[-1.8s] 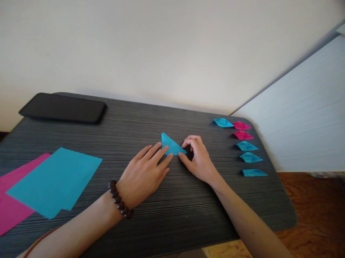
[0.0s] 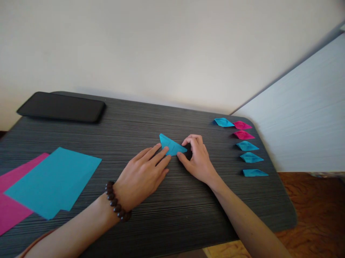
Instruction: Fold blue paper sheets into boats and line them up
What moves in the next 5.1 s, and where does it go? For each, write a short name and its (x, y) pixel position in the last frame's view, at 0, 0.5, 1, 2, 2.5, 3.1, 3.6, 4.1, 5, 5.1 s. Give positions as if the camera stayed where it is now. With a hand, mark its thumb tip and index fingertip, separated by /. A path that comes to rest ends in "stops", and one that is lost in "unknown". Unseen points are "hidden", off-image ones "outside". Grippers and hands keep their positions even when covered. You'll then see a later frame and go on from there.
folded blue paper: (171, 147) (170, 147) (169, 152) (169, 153) (169, 158) stops
left hand: (167, 169)/(172, 158) (166, 169)/(173, 159) (163, 155)/(167, 143) (163, 156)/(166, 147) (162, 155)/(167, 149) (163, 155)/(169, 150) (162, 159)/(168, 155) (161, 164)/(169, 157) stops
right hand: (180, 153)/(183, 145) (179, 153)/(179, 143) (176, 155)/(174, 143) (175, 157)/(171, 149) (174, 156)/(172, 150) (180, 156)/(176, 152) (183, 158)/(174, 154) (182, 162)/(177, 157) (191, 154)/(186, 149) (191, 153)/(187, 148)

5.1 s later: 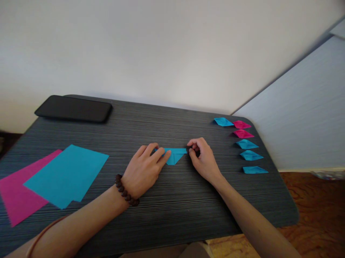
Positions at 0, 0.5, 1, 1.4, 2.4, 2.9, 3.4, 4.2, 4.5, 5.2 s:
left hand: (162, 161)/(172, 153) (162, 162)/(171, 154) (161, 162)/(169, 154) (156, 162)/(162, 153) (154, 160)/(164, 153) (164, 158)/(167, 149) (164, 156)/(171, 149) (167, 155)/(169, 152) (167, 156)/(169, 151) (166, 155)/(166, 147)
right hand: (192, 150)/(188, 146) (191, 150)/(187, 145) (179, 150)/(182, 145) (179, 150)/(182, 145) (181, 149)/(182, 146) (178, 152)/(177, 145) (178, 153)/(174, 150) (180, 152)/(177, 151) (182, 149)/(179, 148) (178, 154)/(175, 146)

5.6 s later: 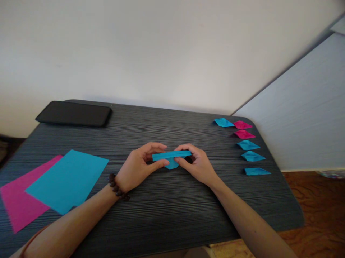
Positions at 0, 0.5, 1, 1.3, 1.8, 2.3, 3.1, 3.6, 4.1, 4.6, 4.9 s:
left hand: (168, 160)/(166, 149) (167, 159)/(166, 154) (167, 157)/(166, 149) (165, 157)/(165, 152) (162, 160)/(168, 158) (161, 162)/(169, 160) (161, 160)/(167, 155) (166, 162)/(164, 150) (165, 160)/(166, 158) stops
right hand: (176, 159)/(175, 154) (176, 158)/(177, 147) (177, 160)/(173, 154) (176, 158)/(173, 153) (178, 160)/(172, 157) (177, 161)/(170, 160) (178, 158)/(171, 155) (179, 156)/(176, 152) (178, 159)/(175, 154) (179, 160)/(175, 158) (176, 165)/(171, 162)

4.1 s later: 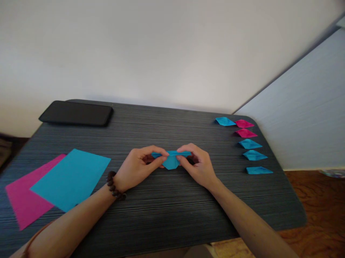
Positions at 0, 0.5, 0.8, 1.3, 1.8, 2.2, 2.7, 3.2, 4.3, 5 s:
left hand: (167, 159)/(167, 157) (167, 159)/(167, 154) (166, 158)/(166, 156) (166, 155)/(167, 145) (165, 156)/(166, 152) (159, 162)/(168, 159) (160, 167)/(166, 162) (161, 159)/(163, 159) (160, 156)/(162, 152) (160, 156)/(162, 152)
right hand: (180, 158)/(176, 153) (181, 159)/(177, 157) (178, 164)/(172, 160) (183, 156)/(181, 144) (177, 157)/(175, 155) (182, 159)/(176, 159) (183, 165)/(179, 163) (182, 158)/(183, 160) (175, 156)/(180, 150) (180, 156)/(183, 144)

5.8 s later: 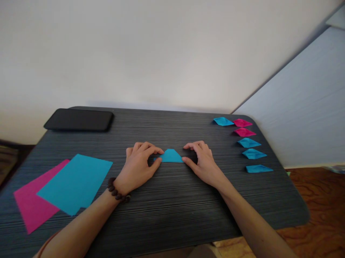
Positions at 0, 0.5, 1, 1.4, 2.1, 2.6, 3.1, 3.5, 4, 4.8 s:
folded blue paper: (171, 157) (173, 155) (171, 156) (171, 156) (169, 155) (166, 152) (166, 147) (163, 150) (163, 148) (171, 148)
left hand: (162, 158)/(164, 154) (170, 159)/(172, 152) (162, 159)/(171, 153) (156, 159)/(169, 154) (162, 156)/(167, 145) (166, 154)/(167, 144) (168, 150)/(168, 148) (167, 152)/(166, 150) (166, 151)/(166, 146) (166, 155)/(171, 151)
right hand: (186, 158)/(185, 149) (177, 159)/(178, 153) (175, 160)/(176, 154) (175, 160)/(176, 154) (174, 160)/(178, 150) (179, 154)/(177, 154) (179, 149)/(179, 145) (177, 154)/(180, 149) (181, 150)/(181, 148) (182, 151)/(179, 148)

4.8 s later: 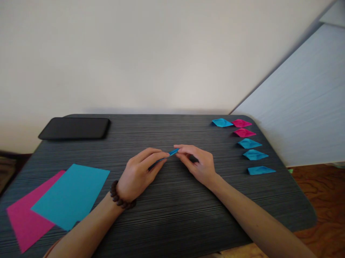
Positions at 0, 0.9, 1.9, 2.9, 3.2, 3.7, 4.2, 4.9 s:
folded blue paper: (169, 154) (168, 157) (163, 160) (161, 167) (161, 174) (161, 177) (165, 171) (166, 160)
left hand: (164, 162)/(170, 157) (163, 164)/(170, 160) (165, 162)/(167, 162) (165, 170)/(173, 161) (166, 171)/(171, 161) (169, 168)/(171, 165) (170, 175)/(169, 162) (164, 175)/(164, 174)
right hand: (180, 156)/(177, 154) (179, 158)/(173, 157) (173, 164)/(173, 156) (174, 163)/(173, 157) (172, 165)/(173, 157) (172, 164)/(172, 161) (174, 159)/(175, 157) (181, 154)/(182, 150)

